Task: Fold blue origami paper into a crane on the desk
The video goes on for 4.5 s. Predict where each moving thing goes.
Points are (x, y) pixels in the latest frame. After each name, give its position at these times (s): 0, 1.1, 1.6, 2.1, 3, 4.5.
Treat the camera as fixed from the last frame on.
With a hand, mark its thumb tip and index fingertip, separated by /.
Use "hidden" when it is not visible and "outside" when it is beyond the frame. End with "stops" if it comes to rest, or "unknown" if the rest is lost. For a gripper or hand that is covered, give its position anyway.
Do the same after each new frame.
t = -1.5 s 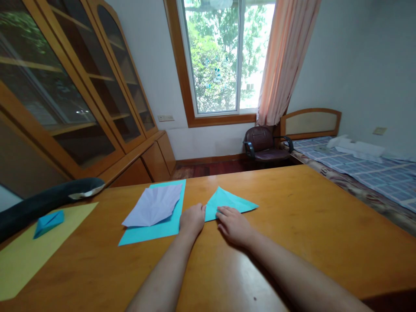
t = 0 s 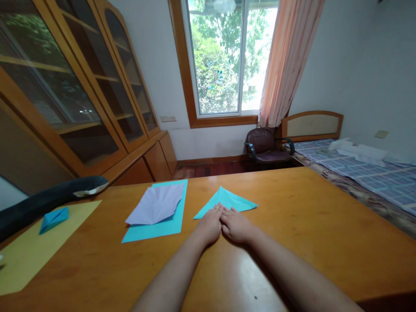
right hand: (222, 227)/(212, 211) (234, 214)/(235, 201) (238, 209)/(242, 197) (225, 217)/(222, 212) (237, 209)/(237, 214) (251, 204)/(252, 203)

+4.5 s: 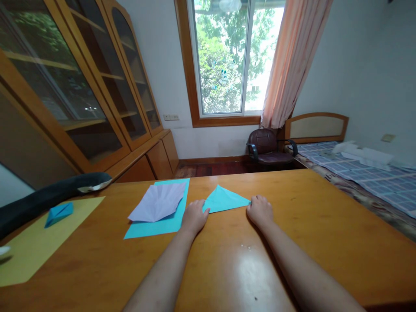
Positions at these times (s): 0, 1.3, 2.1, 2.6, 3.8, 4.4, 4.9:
blue origami paper: (222, 199) (217, 192) (229, 197) (226, 201) (222, 203) stops
left hand: (208, 209)/(205, 203) (199, 204)/(197, 194) (222, 219)/(226, 219) (228, 235)/(228, 217) (209, 215)/(209, 215) (204, 211)/(204, 200) (204, 209)/(207, 204)
right hand: (252, 204)/(253, 204) (253, 201)/(252, 193) (231, 214)/(224, 209) (236, 219)/(226, 215) (243, 211)/(236, 201) (242, 207)/(236, 200) (245, 206)/(238, 200)

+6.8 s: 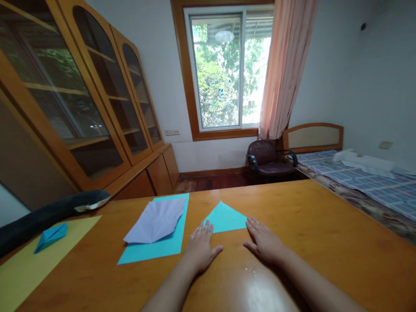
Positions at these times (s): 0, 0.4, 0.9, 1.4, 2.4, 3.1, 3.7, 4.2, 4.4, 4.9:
left hand: (221, 247)/(212, 225) (219, 245)/(205, 224) (235, 242)/(228, 223) (232, 241)/(228, 223) (233, 234)/(229, 225) (233, 231)/(230, 229) (231, 227)/(230, 230) (228, 228)/(229, 217) (227, 229)/(230, 222) (228, 230)/(231, 223)

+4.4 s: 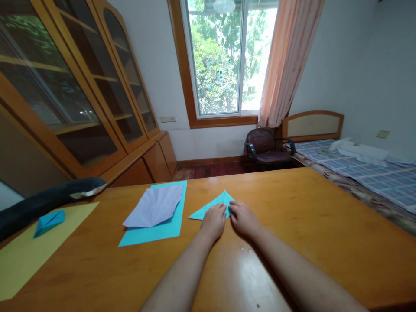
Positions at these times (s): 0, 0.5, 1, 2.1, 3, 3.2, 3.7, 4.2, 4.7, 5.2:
blue origami paper: (219, 203) (219, 204) (219, 204) (219, 204) (219, 203) (221, 206) (226, 207) (224, 206) (222, 212) (222, 210)
left hand: (225, 214)/(227, 207) (225, 214)/(228, 208) (226, 216)/(227, 206) (225, 216)/(226, 206) (226, 217)/(225, 207) (230, 222)/(229, 212) (218, 224)/(228, 221) (209, 216)/(217, 207) (218, 222)/(218, 219) (218, 213)/(217, 207)
right hand: (232, 213)/(227, 211) (230, 215)/(224, 211) (228, 217)/(224, 204) (232, 209)/(234, 197) (229, 214)/(226, 214) (233, 210)/(229, 206) (238, 207)/(233, 201) (235, 209)/(232, 201) (232, 215)/(228, 205) (232, 216)/(227, 207)

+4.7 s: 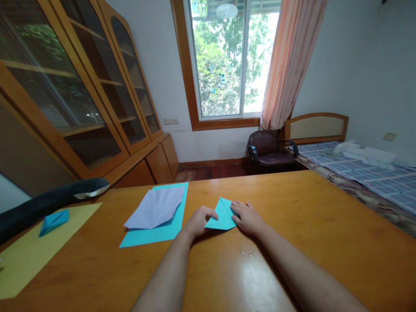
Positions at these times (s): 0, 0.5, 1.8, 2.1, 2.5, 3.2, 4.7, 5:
left hand: (219, 225)/(219, 222) (219, 216)/(218, 209) (222, 216)/(223, 212) (221, 217)/(223, 210) (221, 217)/(223, 212) (221, 218)/(225, 212) (230, 231)/(223, 207) (230, 232)/(222, 207)
right hand: (233, 218)/(229, 207) (233, 219)/(228, 210) (225, 223)/(225, 214) (225, 223)/(225, 217) (227, 221)/(227, 217) (227, 221)/(227, 225) (232, 221)/(229, 220) (231, 217)/(229, 210)

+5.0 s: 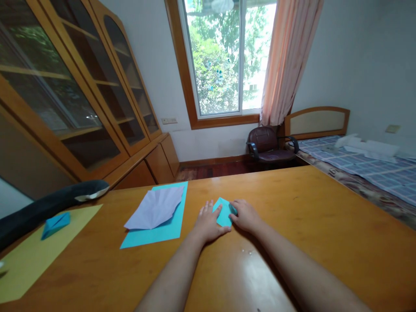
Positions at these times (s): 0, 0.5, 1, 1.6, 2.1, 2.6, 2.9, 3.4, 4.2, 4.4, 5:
blue origami paper: (223, 212) (225, 215) (227, 222) (225, 218) (225, 220) (225, 211) (224, 205) (226, 205) (225, 205) (225, 205) (224, 211)
left hand: (230, 230)/(221, 206) (219, 217)/(222, 204) (217, 215)/(218, 200) (214, 209)/(216, 200) (213, 209)/(215, 200) (213, 206)/(216, 202) (214, 205)/(215, 198) (215, 206)/(218, 197) (215, 206)/(218, 196) (215, 207)/(218, 198) (218, 212)/(222, 208)
right hand: (231, 215)/(229, 208) (233, 217)/(227, 204) (234, 211)/(228, 201) (233, 211)/(233, 199) (232, 212)/(233, 202) (234, 215)/(228, 210) (235, 210)/(229, 209) (236, 209)/(230, 209) (235, 209)/(229, 208) (236, 208)/(229, 208) (233, 210)/(228, 203)

